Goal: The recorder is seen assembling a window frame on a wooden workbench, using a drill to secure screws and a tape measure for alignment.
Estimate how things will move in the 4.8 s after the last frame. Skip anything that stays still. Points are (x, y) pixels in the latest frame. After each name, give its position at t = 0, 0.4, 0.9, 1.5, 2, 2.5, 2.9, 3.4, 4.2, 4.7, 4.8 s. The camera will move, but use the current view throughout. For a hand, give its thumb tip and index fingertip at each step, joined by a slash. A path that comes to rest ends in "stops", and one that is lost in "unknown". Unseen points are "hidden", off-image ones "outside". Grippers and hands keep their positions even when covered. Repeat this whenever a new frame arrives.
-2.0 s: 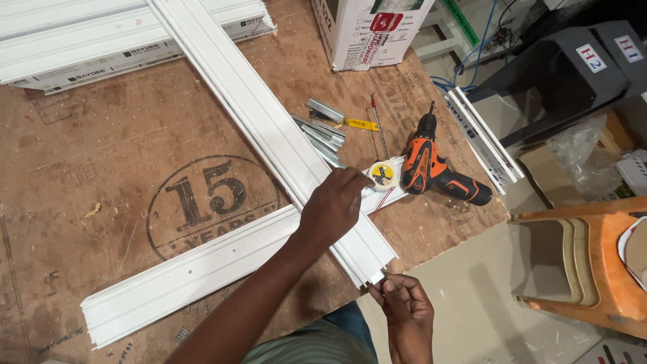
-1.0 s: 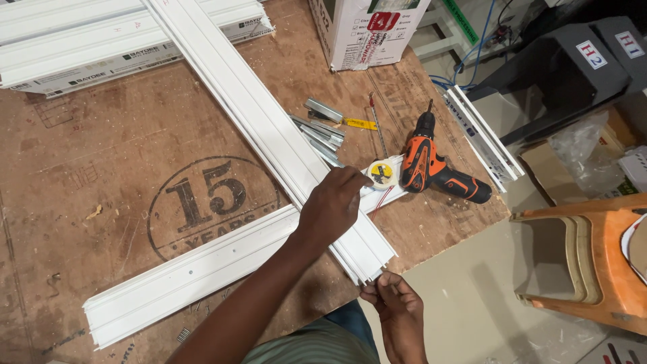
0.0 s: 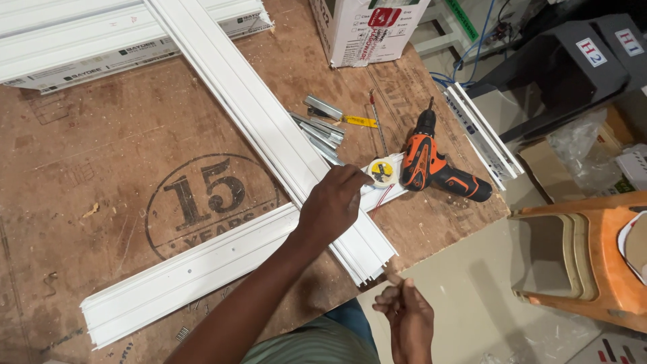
blue and white tape measure: (381, 172) (381, 172) (381, 172) (381, 172) (381, 172) (378, 167) (456, 242) (482, 357) outside outside outside
right hand: (405, 282)/(386, 282) (392, 284)/(389, 279) (383, 275)/(378, 268) (378, 276)/(375, 267) (421, 236)/(426, 228) (374, 185)/(380, 155) (464, 252)/(457, 223) (492, 355)/(492, 314) outside/(470, 348) outside/(462, 339) (445, 361)/(458, 334)

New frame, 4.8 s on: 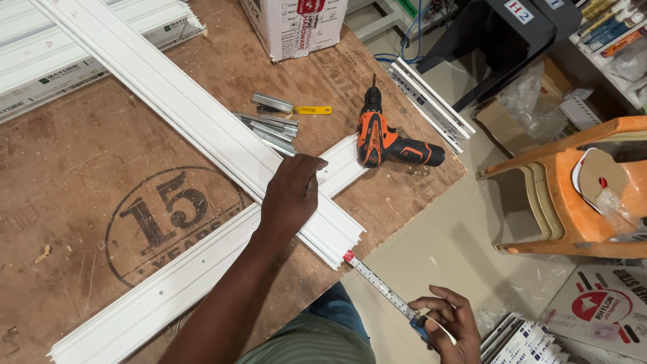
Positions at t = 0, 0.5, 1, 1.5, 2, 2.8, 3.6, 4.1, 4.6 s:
blue and white tape measure: (429, 328) (411, 308) (393, 292) (383, 280) (388, 284) (379, 282) (456, 331) (432, 339) (407, 325)
left hand: (312, 177)/(323, 163) (312, 177)/(323, 164) (297, 184)/(304, 171) (244, 210)/(240, 199) (267, 227)/(271, 203) (266, 230)/(274, 202) (234, 248)/(232, 223) (381, 310)/(376, 301) (374, 279)/(378, 284)
right hand: (426, 318)/(435, 290) (410, 299)/(419, 272) (395, 282)/(407, 250) (389, 273)/(405, 233) (396, 276)/(404, 244) (381, 272)/(374, 268) (454, 323)/(451, 322) (451, 316)/(429, 323) (427, 311)/(413, 306)

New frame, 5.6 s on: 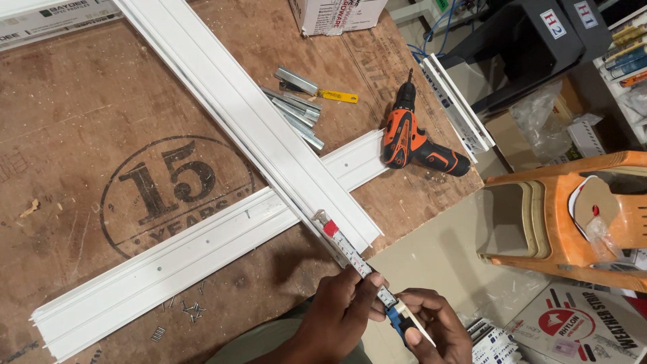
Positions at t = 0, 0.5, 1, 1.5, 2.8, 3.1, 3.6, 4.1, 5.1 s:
blue and white tape measure: (406, 324) (407, 323) (406, 325) (450, 354) (404, 295) (389, 280) (382, 268) stops
left hand: (380, 278)/(381, 287) (382, 279)/(385, 286) (385, 281)/(390, 288) (383, 313)/(380, 312) (387, 310)/(384, 313) (384, 310)/(380, 313) (379, 311)/(377, 313) (376, 309)/(374, 311) (252, 219)/(248, 216)
right hand: (409, 326)/(407, 299) (404, 322)/(415, 302) (403, 320)/(414, 302) (447, 339)/(439, 328) (401, 283)/(392, 275) (388, 268)/(385, 261) (380, 253)/(393, 240) (382, 250)/(404, 225) (379, 248)/(402, 220)

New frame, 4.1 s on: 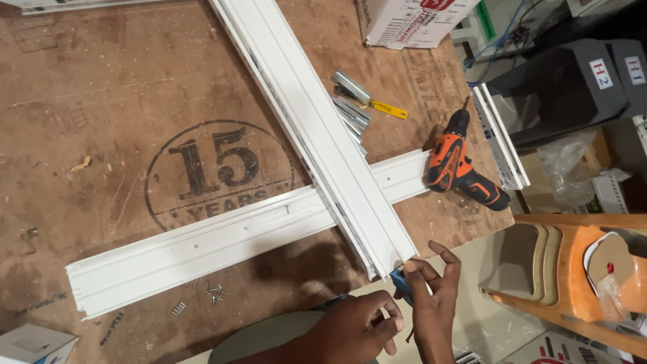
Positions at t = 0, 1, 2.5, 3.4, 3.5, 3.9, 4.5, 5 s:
blue and white tape measure: (403, 283) (402, 287) outside (410, 273) (408, 269) stops
small metal screw: (287, 209) hidden (336, 187) (333, 181) (332, 179) (336, 172) (342, 174) (342, 174)
left hand: (399, 325)/(395, 326) (288, 213)/(284, 210) (336, 193)/(339, 185) (330, 184)/(336, 176) (330, 182)/(335, 174) (331, 174)/(335, 166) (337, 179)/(340, 149) (338, 181)/(342, 134)
right hand: (409, 267)/(432, 246) (407, 264)/(432, 240) outside/(488, 358) (412, 267)/(423, 253) (413, 265)/(424, 251) (413, 262)/(425, 249) (412, 264)/(423, 250) (415, 268)/(427, 254)

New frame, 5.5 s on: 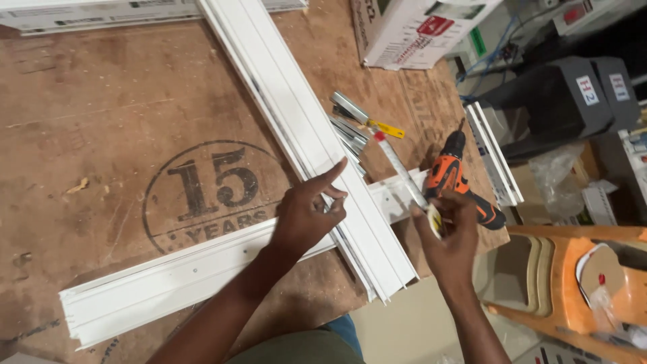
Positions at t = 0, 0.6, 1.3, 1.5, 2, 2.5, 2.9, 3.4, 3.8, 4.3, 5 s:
blue and white tape measure: (434, 219) (396, 202) stops
orange and black cordless drill: (450, 179) (438, 178) (449, 181) (472, 180) (427, 212) (426, 206) (412, 198) (416, 188) (439, 182) (427, 183) (427, 186)
left hand: (341, 208)/(343, 155) (337, 209)/(336, 157) (338, 205)/(337, 159) (340, 205)/(339, 160) (340, 205)/(344, 162) (341, 208)/(344, 167) (342, 206)/(346, 167) (367, 159)/(380, 112) (464, 188)/(474, 171) (445, 192)/(448, 171) (441, 189)/(447, 167)
right hand: (420, 212)/(445, 196) (442, 190)/(456, 166) (444, 206)/(465, 162) (462, 203)/(497, 174) (421, 244)/(427, 180) (421, 239)/(414, 184) (402, 230)/(389, 187) (406, 225)/(390, 190) (411, 222)/(415, 190) (404, 222)/(413, 193) (402, 226)/(409, 199)

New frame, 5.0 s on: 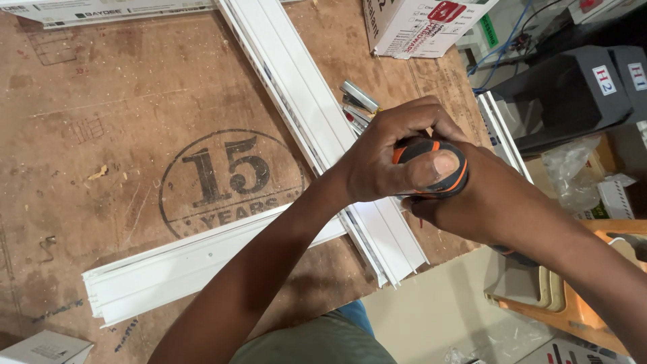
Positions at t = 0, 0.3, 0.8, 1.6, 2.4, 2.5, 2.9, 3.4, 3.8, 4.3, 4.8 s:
orange and black cordless drill: (429, 169) (426, 167) (426, 166) (426, 166) (423, 173) (422, 174) (417, 175) (424, 180) (419, 179) (420, 182) (417, 184)
left hand: (442, 170)/(450, 152) (440, 164)/(449, 148) (440, 163)/(447, 148) (439, 162)/(445, 146) (434, 176)/(432, 153) (434, 176)/(432, 155) (428, 181)/(428, 149) (280, 268)/(279, 252) (228, 333)/(221, 323) (226, 317)/(224, 310) (240, 319)/(236, 307)
right hand: (405, 211)/(412, 185) (404, 209)/(411, 181) (405, 211)/(412, 184) (405, 209)/(408, 179) (409, 215)/(409, 184) (405, 215)/(406, 185) (414, 218)/(405, 181) (413, 214)/(387, 188) (410, 215)/(391, 193) (414, 221)/(400, 192) (414, 222)/(396, 184)

